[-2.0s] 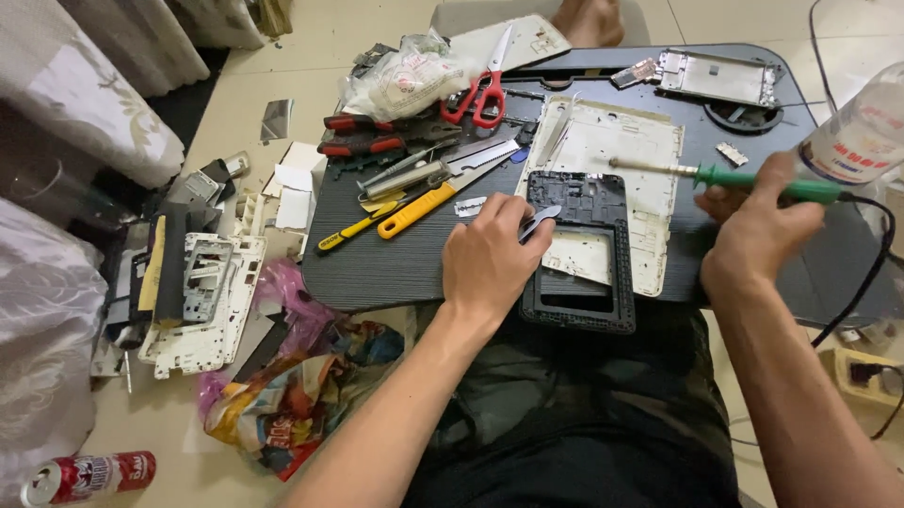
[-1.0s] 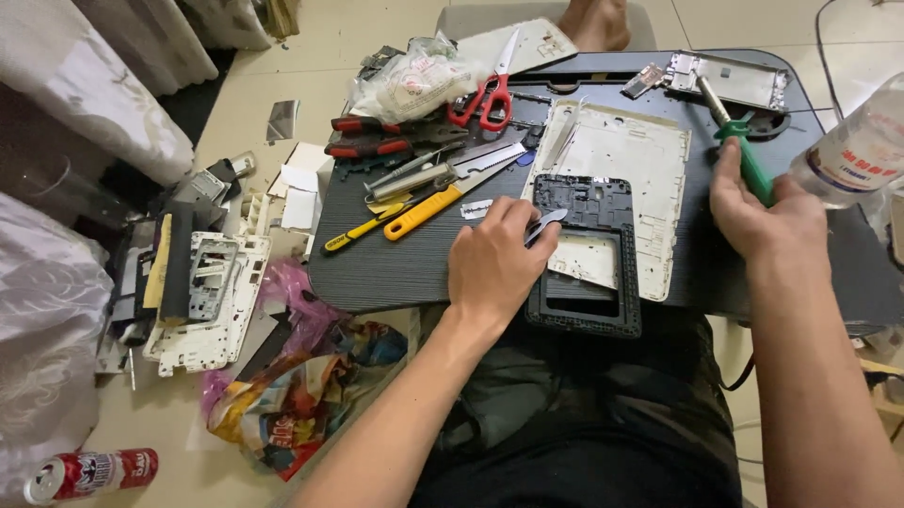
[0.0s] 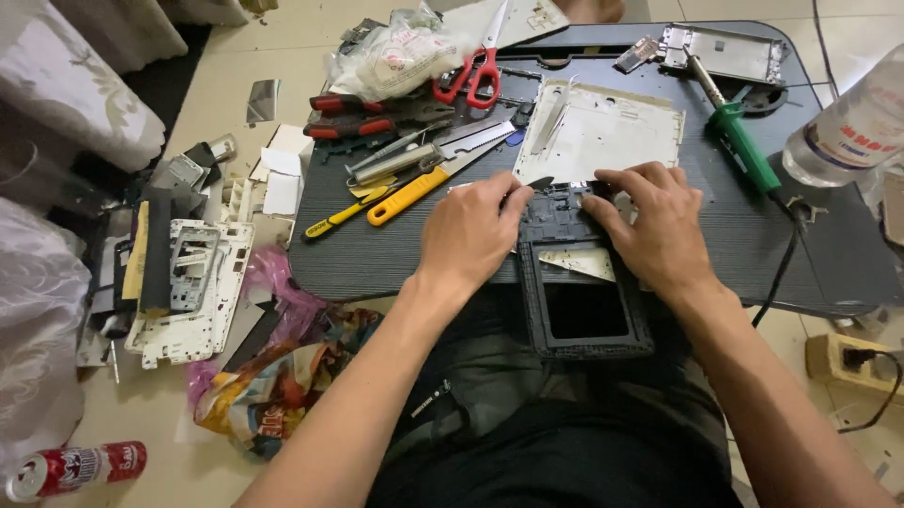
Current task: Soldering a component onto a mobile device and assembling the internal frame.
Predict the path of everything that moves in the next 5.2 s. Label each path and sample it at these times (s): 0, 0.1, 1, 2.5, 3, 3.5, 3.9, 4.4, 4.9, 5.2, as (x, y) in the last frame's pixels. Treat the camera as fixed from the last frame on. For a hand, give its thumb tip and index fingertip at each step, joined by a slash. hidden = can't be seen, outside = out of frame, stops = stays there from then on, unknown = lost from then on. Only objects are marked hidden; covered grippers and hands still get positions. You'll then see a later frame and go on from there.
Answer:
black phone frame: (579, 268) (580, 266) (580, 265) (582, 266) (582, 265) (586, 264) (573, 248) (585, 225) stops
metal pry tool: (533, 186) (535, 189) (549, 190) hidden hidden hidden hidden (519, 198) (535, 204) (535, 204)
left hand: (526, 191)/(515, 204) (530, 190)/(514, 207) (532, 185)/(515, 211) (541, 194)/(529, 231) (534, 224)/(535, 227) (534, 200)/(518, 202) (514, 208)/(515, 206) (503, 198)/(505, 199) (528, 194)/(512, 196) (530, 193)/(514, 197)
right hand: (585, 199)/(596, 174) (584, 198)/(596, 173) (585, 194)/(594, 175) (590, 191)/(597, 177) (590, 192)/(597, 181) (595, 191)/(603, 174) (530, 263)/(627, 212) (607, 295)/(584, 180) (540, 277)/(591, 179) (538, 274)/(591, 178)

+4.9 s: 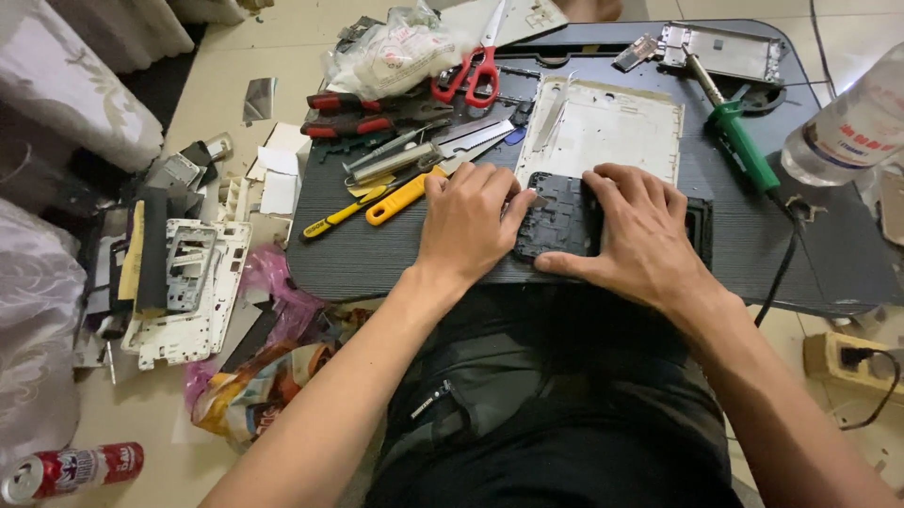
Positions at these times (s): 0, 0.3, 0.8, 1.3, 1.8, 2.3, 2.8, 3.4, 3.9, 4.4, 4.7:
left hand: (529, 192)/(512, 194) (530, 192)/(515, 195) (534, 189)/(516, 197) (533, 192)/(519, 197) (526, 188)/(512, 192) (524, 192)/(502, 211) (523, 189)/(504, 207) (539, 202)/(522, 201) (530, 189)/(515, 196) (537, 191)/(520, 189) (541, 206)/(527, 207)

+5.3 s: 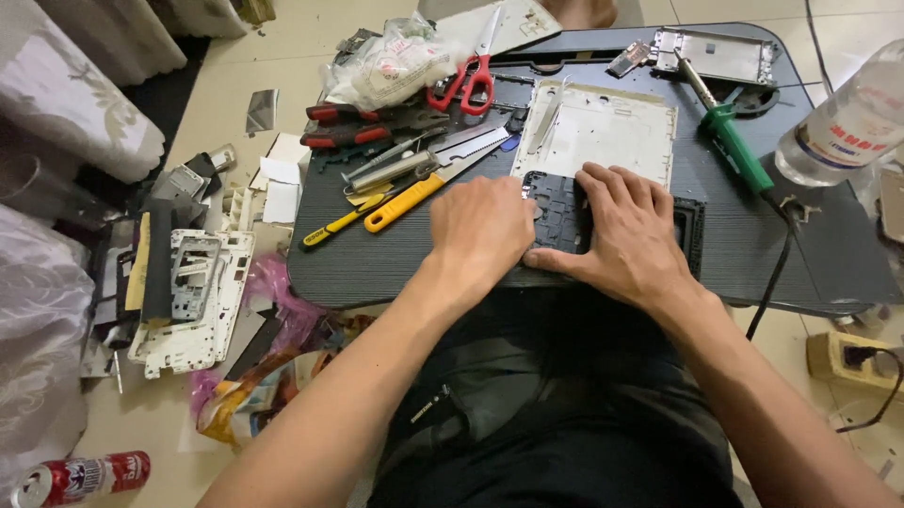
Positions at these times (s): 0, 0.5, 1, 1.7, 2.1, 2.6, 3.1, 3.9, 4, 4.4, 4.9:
black phone frame: (581, 223) (579, 225) (576, 225) (575, 217) (569, 221) stops
left hand: (527, 204)/(503, 213) (533, 211)/(517, 209) (532, 208)/(509, 212) (514, 201)/(504, 200) (508, 197)/(496, 200) (520, 195)/(506, 198) (515, 193)/(498, 204) (511, 195)/(498, 205) (519, 228)/(501, 205) (532, 223)/(513, 207) (514, 220)/(507, 224)
right hand: (530, 267)/(586, 171) (529, 268)/(585, 175) (527, 269)/(582, 174) (528, 242)/(597, 175) (523, 265)/(586, 180) (516, 257)/(576, 189) stops

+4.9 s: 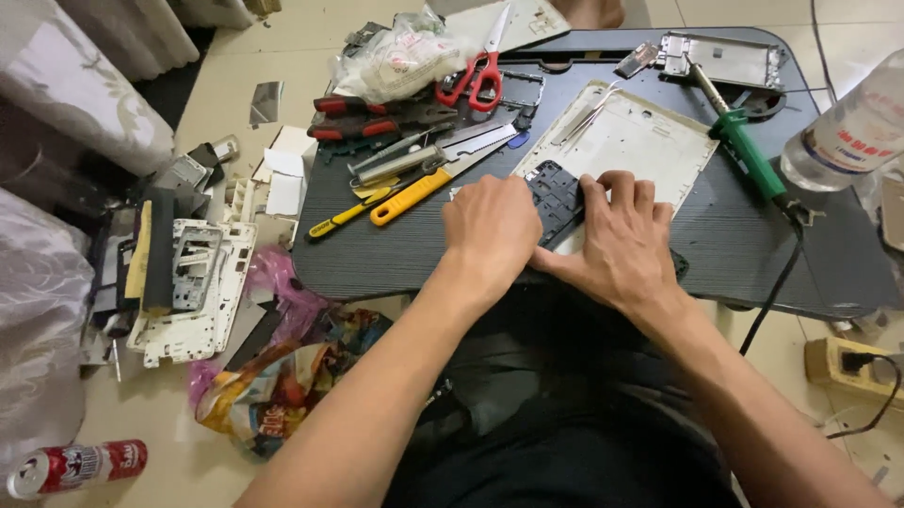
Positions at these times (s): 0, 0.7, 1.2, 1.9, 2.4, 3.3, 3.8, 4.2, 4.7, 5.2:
metal pry tool: hidden hidden hidden hidden (507, 187) (463, 191) (421, 162) (441, 163) (476, 166) (500, 206)
yellow and black toothbrush: (352, 214) (352, 214) (352, 214) (352, 214) (352, 214) (352, 214) (352, 214) (415, 209) (520, 200) (574, 227)
left hand: (521, 216)/(513, 219) (521, 198)/(508, 219) (528, 194)/(508, 200) (530, 197)/(511, 208) (515, 196)/(508, 199) (470, 191)/(475, 193) (407, 183)/(409, 183) (393, 202)/(394, 198) (508, 180)/(514, 168) (506, 214)/(494, 198)
right hand: (521, 255)/(586, 185) (528, 252)/(586, 182) (523, 252)/(586, 184) (525, 254)/(587, 183) (526, 235)/(592, 175) (524, 253)/(549, 201) (527, 235)/(546, 203) (534, 230)/(550, 204) (533, 237)/(507, 244) (603, 249)/(599, 233)

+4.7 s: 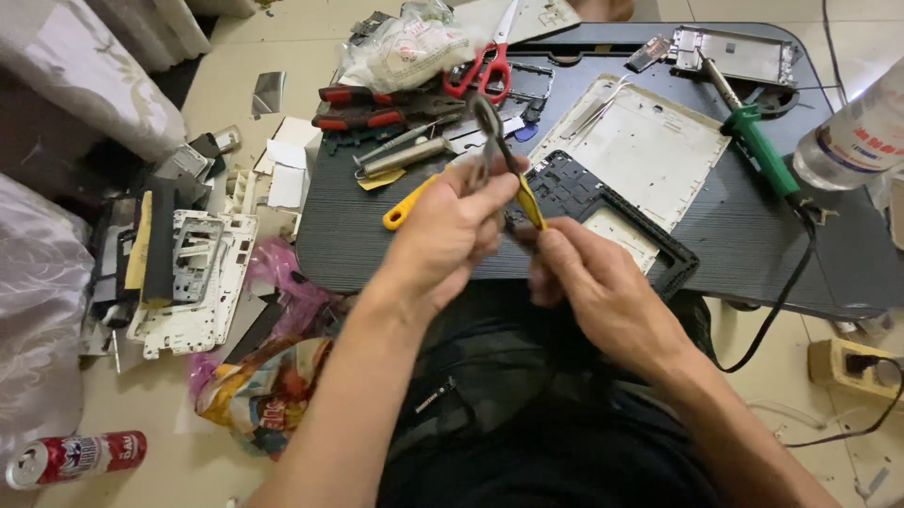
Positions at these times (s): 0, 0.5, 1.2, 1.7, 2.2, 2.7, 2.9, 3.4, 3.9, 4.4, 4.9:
black phone frame: (596, 212) (588, 224) (588, 231) (582, 232) (584, 234) (580, 234) (573, 220) stops
metal pry tool: (483, 164) (506, 205) (509, 206) (513, 208) (517, 207) (501, 200) (500, 206) hidden hidden hidden (538, 203)
yellow and black toothbrush: (528, 199) (581, 227) (626, 218) (602, 200) (628, 155) (643, 169) (664, 173) stops
left hand: (516, 179)/(522, 166) (512, 214)/(500, 197) (511, 216)/(496, 197) (515, 218)/(496, 199) (515, 221)/(496, 204) (503, 214)/(486, 205) (508, 212)/(501, 206) (524, 202)/(504, 209) (530, 205)/(506, 216) stops
right hand: (540, 237)/(513, 244) (610, 249)/(607, 233) (648, 236)/(655, 231) (618, 211)/(628, 219) (649, 176)/(654, 168) (614, 188)/(651, 158) (525, 245)/(592, 170) (523, 260)/(581, 179) stops

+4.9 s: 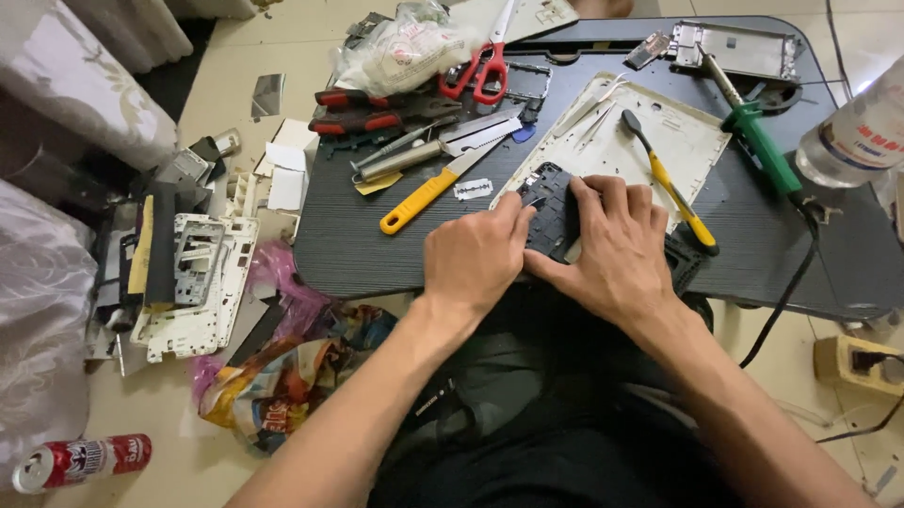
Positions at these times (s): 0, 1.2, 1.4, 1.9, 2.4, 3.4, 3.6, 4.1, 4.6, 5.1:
black phone frame: (566, 220) (572, 217) (579, 205) (522, 271) (560, 192) (522, 186) stops
metal pry tool: (535, 203) (512, 187) (494, 190) (521, 189) (533, 123) (547, 213) (546, 213) (548, 220) (549, 217) (547, 229)
left hand: (524, 211)/(506, 219) (506, 190)/(489, 211) (510, 197)/(494, 220) (532, 206)/(525, 201) (529, 136)/(532, 167) (535, 225)/(518, 230) (532, 226)/(516, 235) (535, 221)/(525, 253) (534, 213)/(525, 244) (536, 238)/(515, 251)
right hand: (526, 257)/(580, 176) (524, 251)/(588, 160) (527, 216)/(621, 139) (557, 217)/(593, 180) (625, 172)/(613, 192) (597, 204)/(601, 180) (602, 203)/(605, 180) stops

